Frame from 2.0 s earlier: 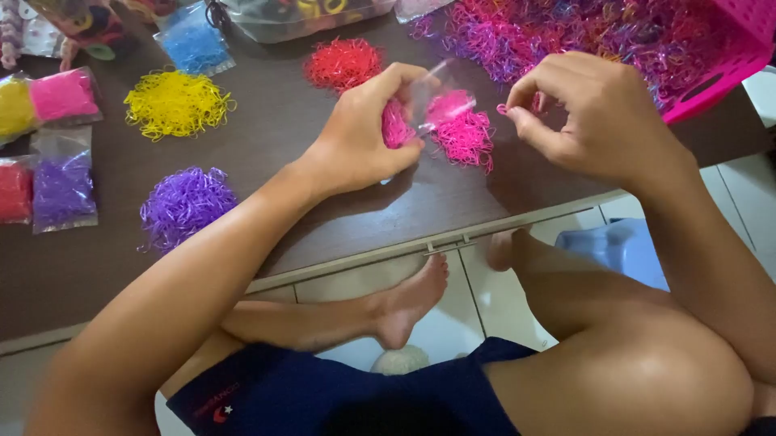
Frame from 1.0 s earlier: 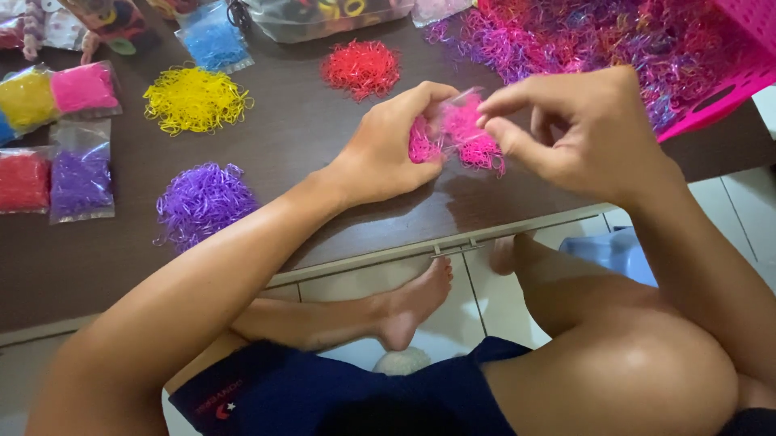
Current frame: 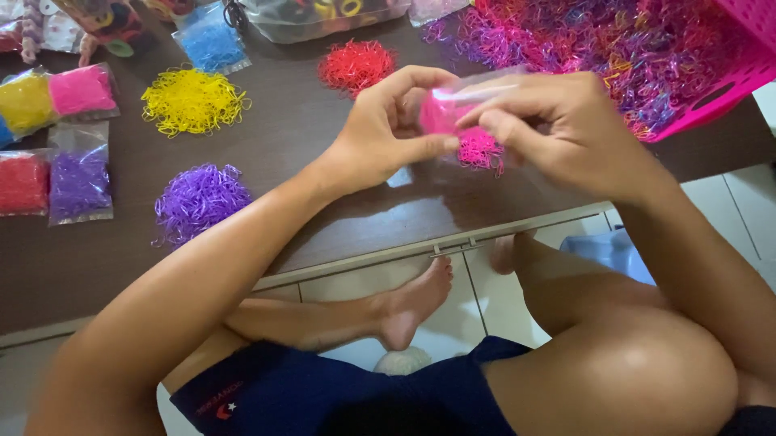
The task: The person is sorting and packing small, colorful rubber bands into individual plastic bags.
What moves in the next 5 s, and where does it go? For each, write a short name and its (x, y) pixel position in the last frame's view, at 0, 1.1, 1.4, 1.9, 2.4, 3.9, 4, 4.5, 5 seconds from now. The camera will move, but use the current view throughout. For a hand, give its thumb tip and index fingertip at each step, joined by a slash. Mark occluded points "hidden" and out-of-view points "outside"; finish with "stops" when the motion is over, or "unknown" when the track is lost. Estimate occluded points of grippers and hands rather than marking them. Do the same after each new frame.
clear plastic bag of pink rubber bands: (461, 104) (452, 110) (457, 135) (431, 161) (441, 147) (422, 84) (426, 88) (430, 96) (440, 122)
left hand: (451, 151)/(453, 85) (448, 128)/(451, 95) (455, 145)/(459, 133) (450, 162)/(447, 154) (435, 166)/(475, 96) (417, 122)/(431, 50) (418, 126)/(434, 53) (422, 134)/(441, 64) (425, 154)/(451, 94)
right hand: (490, 124)/(466, 120) (489, 128)/(471, 103) (488, 178)/(467, 151) (462, 191)/(454, 179) (469, 166)/(448, 147) (509, 114)/(513, 107) (510, 109)/(515, 102) (501, 120)/(500, 112) (511, 95)/(508, 90)

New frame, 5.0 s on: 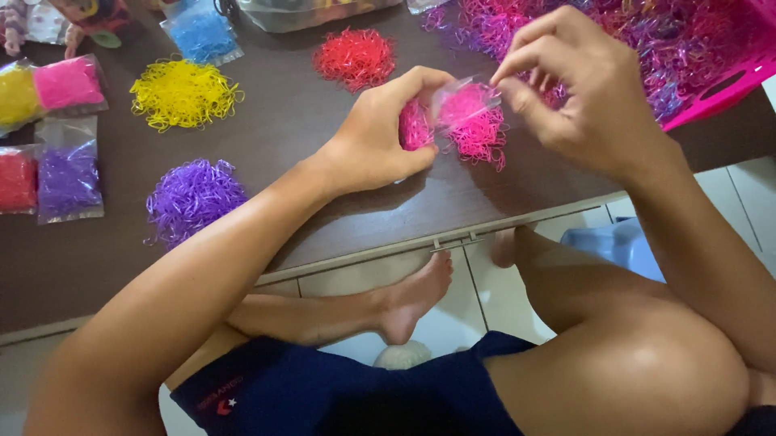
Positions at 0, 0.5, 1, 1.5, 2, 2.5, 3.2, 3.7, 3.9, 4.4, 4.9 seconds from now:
clear plastic bag of pink rubber bands: (436, 115) (437, 119) (441, 125) (416, 78) (419, 86) (424, 98) (431, 114) (434, 132) stops
small pink rubber band: hidden hidden hidden hidden (504, 114) (505, 93) hidden hidden hidden hidden hidden
left hand: (422, 148)/(448, 87) (424, 154)/(449, 91) (428, 159)/(457, 88) (418, 112)/(426, 43) (417, 119)/(428, 50) (421, 132)/(437, 68) (426, 147)/(445, 77) (430, 164)/(456, 95) (428, 162)/(451, 99) (433, 165)/(455, 100) (425, 160)/(454, 111)
right hand: (509, 87)/(505, 82) (498, 90)/(495, 83) (526, 120)/(467, 121) (526, 119)/(508, 85) (519, 112)/(522, 101) (526, 96)/(526, 85) (514, 105)/(476, 92) (445, 162)/(441, 128) (443, 156)/(442, 121) (435, 160)/(423, 137) (442, 145)/(431, 139)

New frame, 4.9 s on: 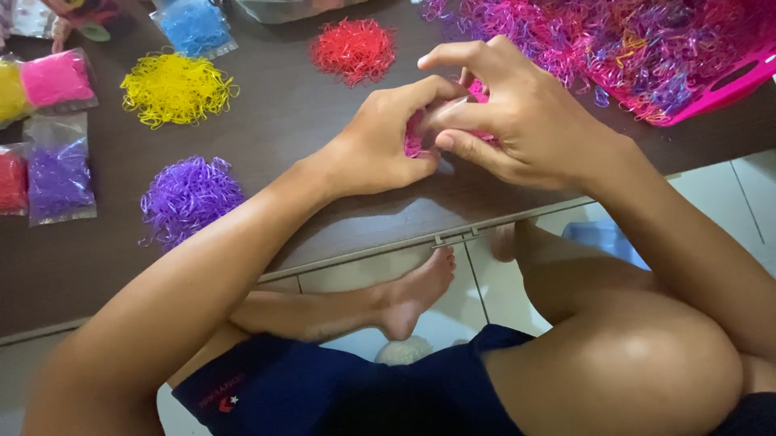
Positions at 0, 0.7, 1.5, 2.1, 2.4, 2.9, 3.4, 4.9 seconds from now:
clear plastic bag of pink rubber bands: (432, 127) (433, 131) (434, 107) (426, 88) (423, 86) (425, 95) (429, 91) (429, 106)
left hand: (426, 155)/(455, 103) (432, 161)/(456, 122) (426, 143)/(457, 83) (426, 123)/(444, 65) (424, 122)/(442, 63) (425, 131)/(446, 72) (423, 127)/(446, 63) (414, 136)/(450, 66)
right hand: (443, 139)/(432, 133) (448, 139)/(439, 134) (500, 60)/(482, 52) (508, 123)/(509, 110) (514, 106)/(509, 94) (518, 42)/(521, 35) (523, 39)/(511, 25) (520, 79)/(522, 71)

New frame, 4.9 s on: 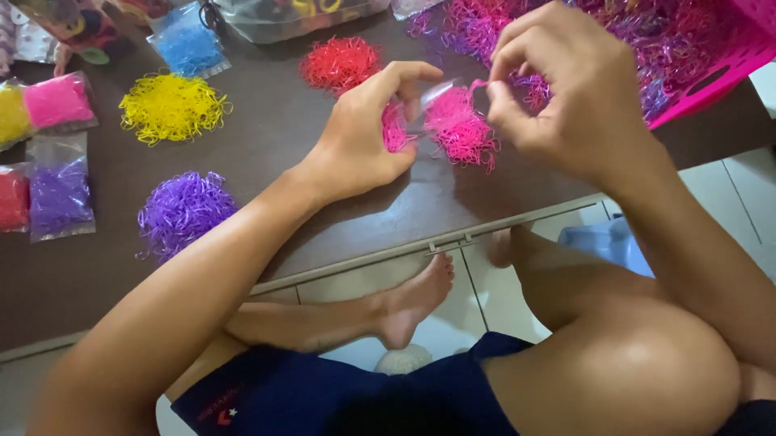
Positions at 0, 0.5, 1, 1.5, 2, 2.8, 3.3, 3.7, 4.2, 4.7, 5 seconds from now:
clear plastic bag of pink rubber bands: (416, 116) (415, 118) (420, 122) (421, 127) (411, 95) (419, 110) (422, 120) (427, 124) (424, 137) stops
small pink rubber band: (479, 84) (474, 102) hidden hidden hidden hidden hidden hidden hidden hidden hidden
left hand: (403, 146)/(434, 78) (405, 147)/(436, 79) (405, 155)/(439, 83) (410, 156)/(444, 87) (412, 134)/(425, 55) (417, 146)/(431, 74) (417, 156)/(433, 88) (419, 163)/(441, 97) (424, 168)/(445, 132) (425, 169)/(445, 136) (421, 167)/(437, 142)
right hand: (502, 88)/(503, 81) (484, 101)/(488, 98) (494, 131)/(472, 113) (472, 148)/(439, 118) (496, 143)/(498, 117) (500, 132)/(500, 119) (493, 142)/(498, 132) (492, 143)/(505, 132) (493, 148)/(507, 134) (495, 141)/(495, 128) (492, 89)/(498, 88)

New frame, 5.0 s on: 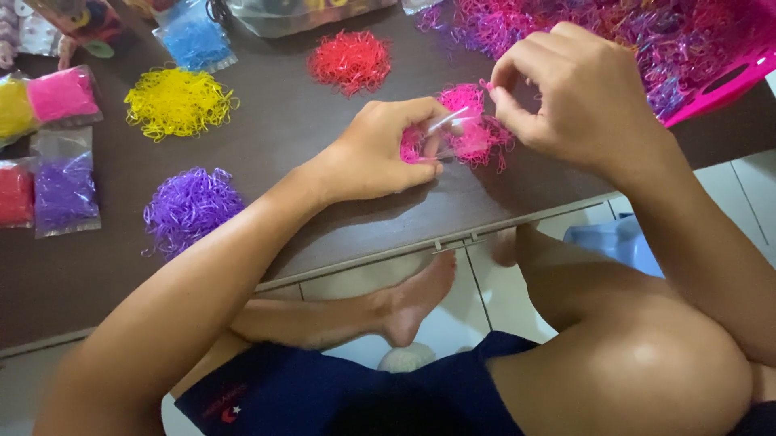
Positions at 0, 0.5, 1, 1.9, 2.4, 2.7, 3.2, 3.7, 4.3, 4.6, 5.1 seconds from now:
clear plastic bag of pink rubber bands: (430, 138) (429, 133) (429, 131) (430, 136) (423, 146) (454, 96) (455, 92) (442, 108) (447, 98) (451, 92) (450, 99)
small pink rubber band: (487, 86) (488, 100) (469, 114) hidden hidden hidden hidden hidden hidden hidden hidden
left hand: (428, 165)/(445, 140) (431, 163)/(449, 123) (430, 164)/(448, 114) (417, 171)/(457, 110) (410, 172)/(461, 126) (436, 126)/(445, 105) (437, 113)/(447, 89) (446, 131)/(449, 126) (437, 118)/(452, 89) (436, 117)/(443, 106) (437, 126)/(449, 109)
right hand: (501, 86)/(507, 86) (499, 105)/(499, 97) (491, 116)/(485, 109) (486, 159)/(461, 145) (442, 159)/(436, 159) (492, 74)/(469, 95) (498, 67)/(480, 83) (483, 107)/(436, 103) (484, 97)/(439, 86) (481, 98)/(460, 97) (471, 117)/(467, 118)

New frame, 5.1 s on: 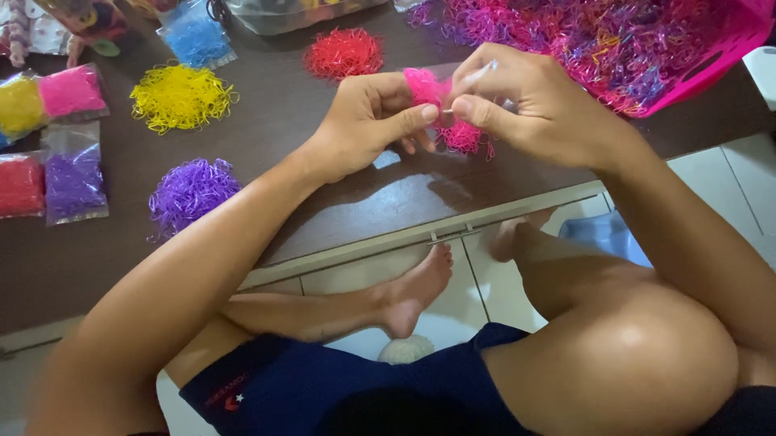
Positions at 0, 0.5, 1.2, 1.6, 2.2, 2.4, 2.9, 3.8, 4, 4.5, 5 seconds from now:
clear plastic bag of pink rubber bands: (441, 92) (432, 81) (426, 93) (416, 99) (398, 68) (397, 70) (404, 73) (398, 63) (367, 48) (384, 53) (415, 89)
left hand: (430, 119)/(442, 103) (427, 111)/(436, 91) (427, 115)/(437, 92) (422, 132)/(433, 42) (402, 108)/(396, 32) (402, 108)/(394, 30) (403, 111)/(400, 35) (402, 104)/(393, 23) (389, 80)/(362, 9) (394, 87)/(378, 15) (403, 123)/(417, 46)
right hand: (461, 110)/(459, 111) (470, 81)/(459, 101) (462, 76)/(440, 88) (450, 82)/(426, 103) (520, 126)/(503, 103) (521, 126)/(504, 106) (509, 106)/(507, 98) (515, 56)/(500, 40) (501, 113)/(491, 97) (508, 85)/(507, 79) (481, 37)/(472, 31)

